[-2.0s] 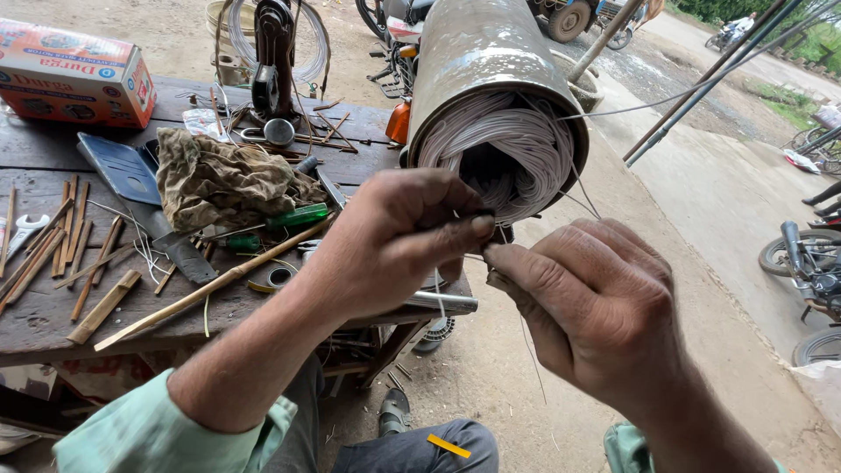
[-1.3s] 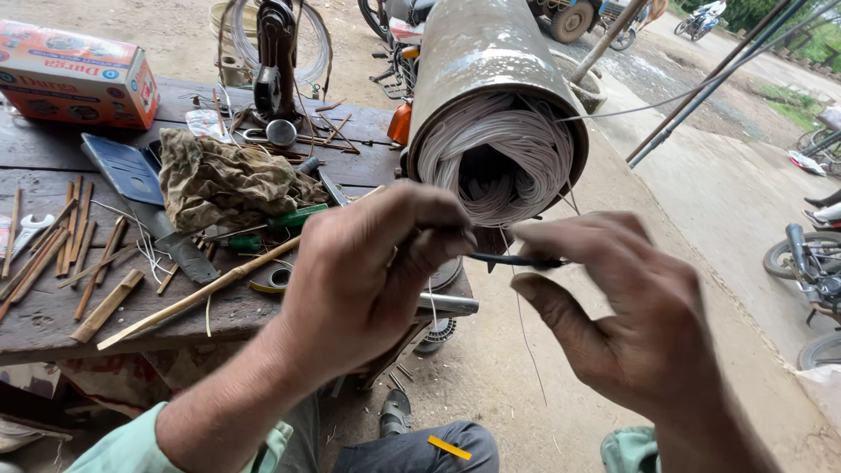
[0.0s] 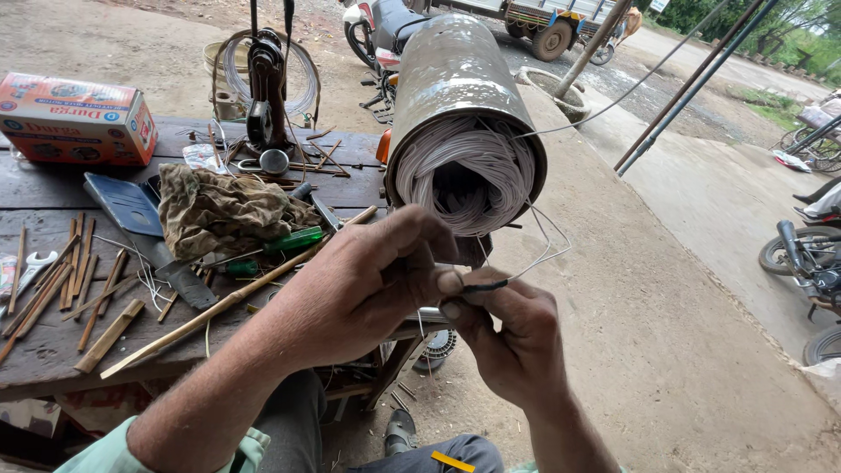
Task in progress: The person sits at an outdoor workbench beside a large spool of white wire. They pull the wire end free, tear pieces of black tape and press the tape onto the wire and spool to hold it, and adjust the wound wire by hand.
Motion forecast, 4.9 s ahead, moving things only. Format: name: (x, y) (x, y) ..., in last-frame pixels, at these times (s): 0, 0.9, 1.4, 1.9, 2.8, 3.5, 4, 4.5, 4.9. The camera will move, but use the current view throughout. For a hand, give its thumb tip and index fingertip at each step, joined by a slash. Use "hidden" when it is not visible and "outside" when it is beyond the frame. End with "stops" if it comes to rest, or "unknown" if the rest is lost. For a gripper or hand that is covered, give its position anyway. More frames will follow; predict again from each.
white wire with black taped joint: (481, 286) (476, 276) (460, 280) (446, 286) (460, 277) (420, 279) (439, 286) stops
left hand: (448, 285)/(446, 247) (450, 318)/(462, 288) (454, 295)/(453, 274) (439, 303)/(442, 287) (436, 314)/(452, 270) (420, 295)/(428, 273) (434, 302)/(448, 282) (426, 299)/(447, 286) (432, 296)/(447, 285)
right hand: (452, 305)/(450, 297) (520, 270)/(490, 275) (491, 285)/(510, 294) (457, 299)/(461, 295) (467, 251)/(463, 242) (506, 292)/(523, 273) (525, 206)/(499, 197) (464, 290)/(487, 289) (462, 300)/(477, 290)

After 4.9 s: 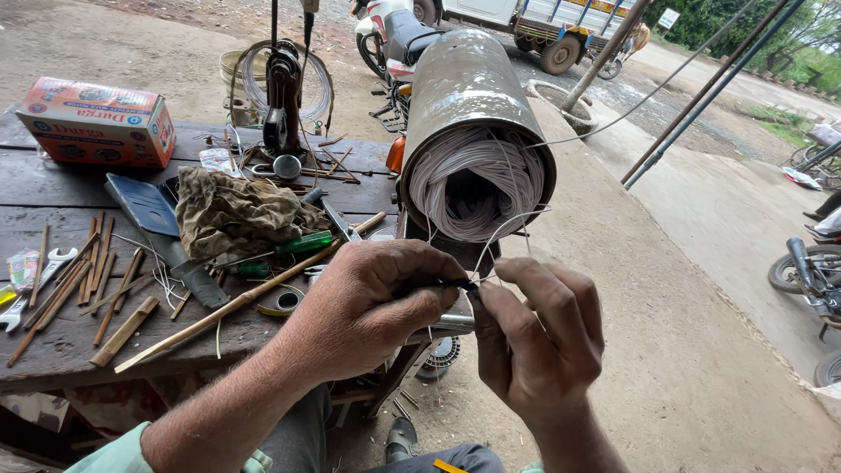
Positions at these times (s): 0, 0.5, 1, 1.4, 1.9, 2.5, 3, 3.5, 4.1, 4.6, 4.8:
white wire with black taped joint: (449, 282) (449, 276) (462, 280) (497, 256) (453, 275) (446, 289) (444, 294) (457, 294) (444, 295) (438, 290) (437, 290)
left hand: (443, 296)/(457, 287) (443, 290)/(461, 270) (449, 301)/(462, 277) (463, 274)/(469, 244) (445, 284)/(449, 266) (417, 307)/(457, 287) (425, 315)/(453, 281) (459, 317)/(436, 302) (447, 309)/(431, 289) (439, 302)/(423, 292) (434, 304)/(416, 293)
right hand: (471, 301)/(486, 292) (478, 300)/(492, 303) (509, 270)/(516, 264) (497, 233)/(495, 237) (478, 260)/(475, 241) (458, 306)/(476, 300) (463, 325)/(475, 320) (499, 275)/(506, 275) (477, 282)/(483, 246) (470, 286)/(478, 256) (489, 290)/(522, 233)

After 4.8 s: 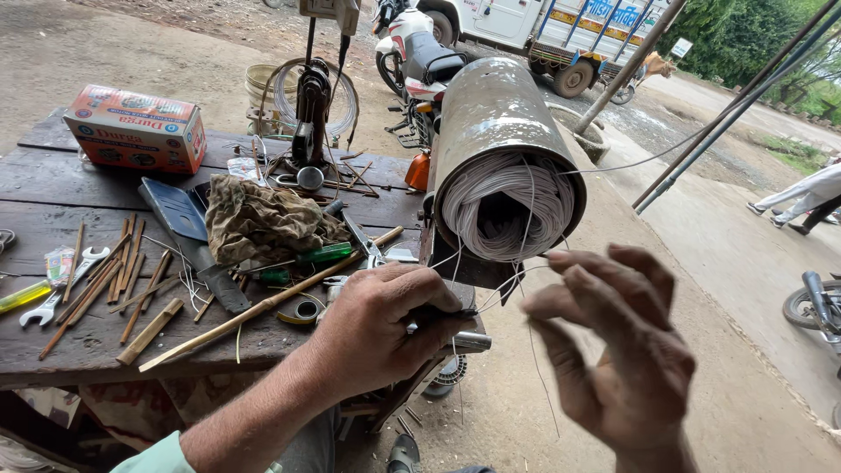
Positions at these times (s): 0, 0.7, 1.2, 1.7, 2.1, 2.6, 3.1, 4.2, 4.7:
white wire with black taped joint: (463, 311) (476, 290) (467, 300) (448, 303) stops
black tape roll: hidden hidden hidden hidden (355, 293) (355, 293) (355, 293) hidden (359, 323)
left hand: (461, 325)/(445, 313) (474, 336)/(484, 299) (461, 315)/(471, 289) (391, 261)/(395, 230) (308, 303)/(305, 287) (314, 322)/(314, 305) (303, 326)/(298, 306) (354, 285)/(352, 274) (355, 316)/(357, 300)
right hand: (519, 316)/(558, 264) (498, 304)/(563, 241) (485, 314)/(500, 280) (492, 315)/(526, 285) (523, 347)/(562, 339) (479, 358)/(484, 357) (450, 439)/(450, 399) outside/(365, 450) (375, 366)/(383, 315)

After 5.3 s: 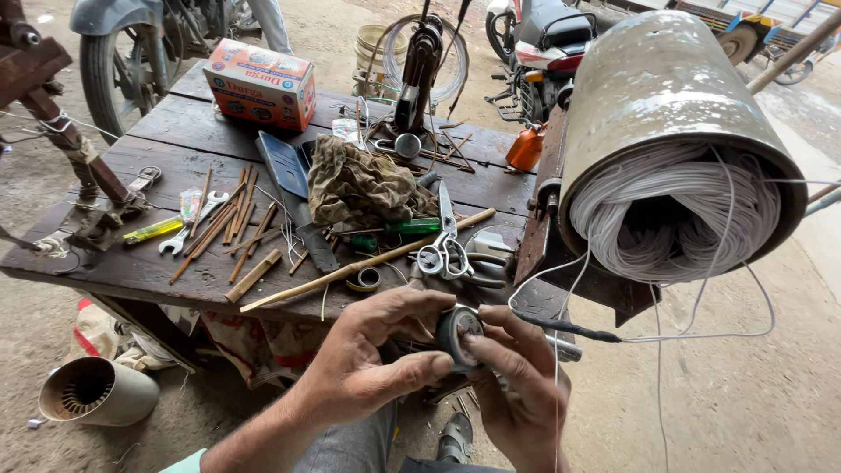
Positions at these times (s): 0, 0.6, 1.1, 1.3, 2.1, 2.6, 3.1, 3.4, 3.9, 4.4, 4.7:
white wire with black taped joint: (573, 328) (573, 328) (573, 328) (573, 328) (573, 328) (581, 339) (591, 343) (609, 350) (589, 341) (587, 351) (576, 350)
black tape roll: (460, 338) (454, 343) (447, 356) (448, 361) (512, 455) (578, 355) (576, 370) (615, 391) (603, 308) (589, 389) (608, 379)
left hand: (442, 369)/(453, 298) (433, 363)/(441, 301) (419, 365)/(437, 333) (431, 370)/(431, 338) (453, 352)/(459, 322) (593, 371)/(604, 282) (578, 361)/(601, 337) (574, 362)/(607, 343) (571, 374)/(580, 343) (562, 357)/(585, 327) (547, 369)/(570, 339)
right hand: (463, 360)/(468, 339) (460, 354)/(461, 314) (460, 347)/(455, 312) (459, 351)/(450, 317) (535, 439)/(526, 396) (607, 346)/(574, 307) (601, 367)/(590, 308) (659, 395)/(602, 347) (614, 333)/(607, 284) (624, 374)/(604, 336) (656, 413)/(593, 370)

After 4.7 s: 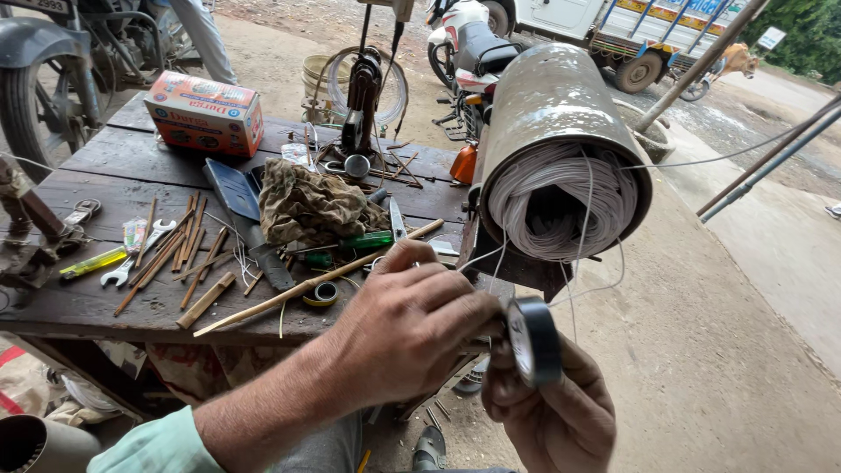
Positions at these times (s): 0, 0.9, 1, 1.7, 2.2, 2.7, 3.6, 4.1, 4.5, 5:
white wire with black taped joint: (502, 315) (516, 331) (540, 329) (548, 323) (538, 323) (520, 317) (522, 300) (523, 291) (508, 311) (499, 307)
black tape roll: (534, 340) (563, 319) (602, 307) (577, 304) (556, 340) (532, 352) (550, 268) (526, 321) (527, 342) (537, 283)
left hand: (480, 335)/(495, 306) (488, 345)/(493, 316) (484, 370)/(485, 342) (516, 335)/(535, 255) (539, 333)/(572, 300) (539, 340)/(554, 357) (537, 321)/(558, 214) (518, 320)/(546, 282) (527, 331)/(535, 348) (475, 317)/(503, 262)
right hand: (570, 361)/(521, 335) (573, 358)/(577, 311) (599, 344)/(609, 312) (598, 319)/(607, 295) (590, 338)/(580, 320) (571, 331)/(567, 314) (585, 250)/(586, 251) (570, 318)/(555, 299) (558, 326)/(545, 307) (533, 317)/(549, 320)

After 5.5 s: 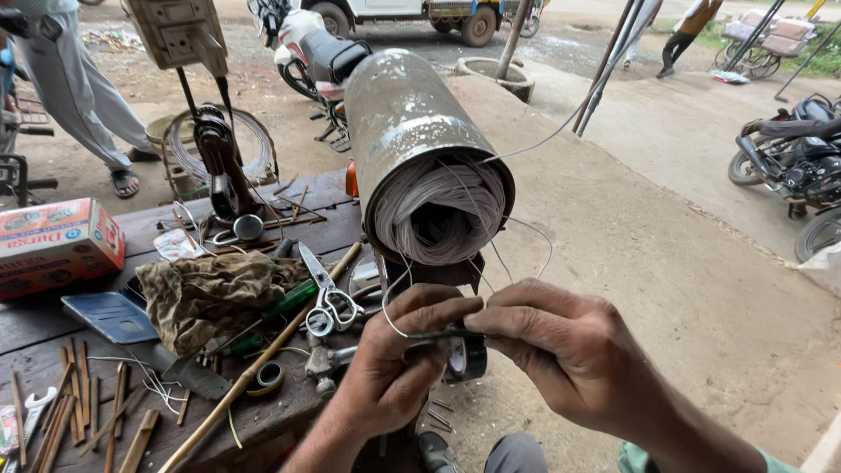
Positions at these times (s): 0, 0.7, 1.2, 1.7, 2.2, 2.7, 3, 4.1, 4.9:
white wire with black taped joint: (439, 334) (446, 328) (442, 331) (440, 348) (438, 345) (441, 332) (446, 318) (465, 327) (444, 357)
black tape roll: (464, 356) (465, 311) (445, 333) (443, 333) (457, 371) (470, 333) (457, 288) (456, 348) (454, 375)
left hand: (452, 346)/(471, 298) (430, 334)/(447, 286) (435, 365)/(446, 293) (449, 344)/(442, 291) (453, 360)/(456, 335) (428, 331)/(452, 321) (419, 369)/(425, 257) (446, 341)/(455, 373) (454, 365)/(452, 331)
right hand: (491, 342)/(475, 325) (483, 325)/(495, 314) (490, 327)/(484, 309) (485, 347)/(468, 325) (480, 343)/(463, 327) (483, 335)/(480, 309) (473, 311)/(491, 312) (522, 327)/(499, 303) (473, 363)/(455, 346)

